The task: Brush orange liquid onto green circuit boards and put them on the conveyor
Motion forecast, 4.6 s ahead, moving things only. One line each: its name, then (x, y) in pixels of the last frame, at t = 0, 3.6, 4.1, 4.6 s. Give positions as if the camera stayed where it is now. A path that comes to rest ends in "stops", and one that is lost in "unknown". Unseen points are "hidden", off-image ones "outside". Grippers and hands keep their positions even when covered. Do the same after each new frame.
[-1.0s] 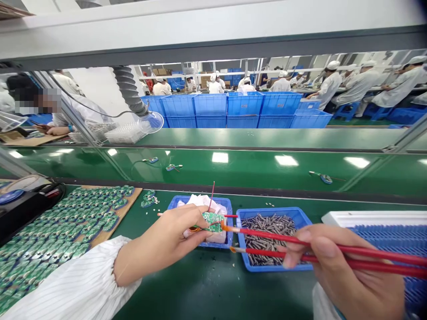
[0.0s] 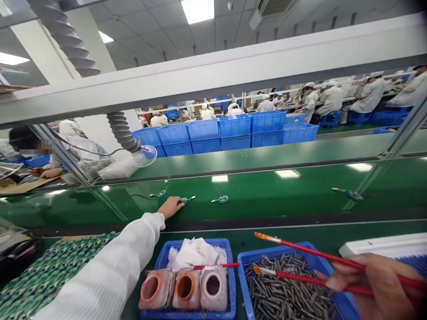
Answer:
pair of red paintbrushes: (334, 270) hidden hidden (237, 304)
green circuit board with wire: (183, 201) hidden hidden outside

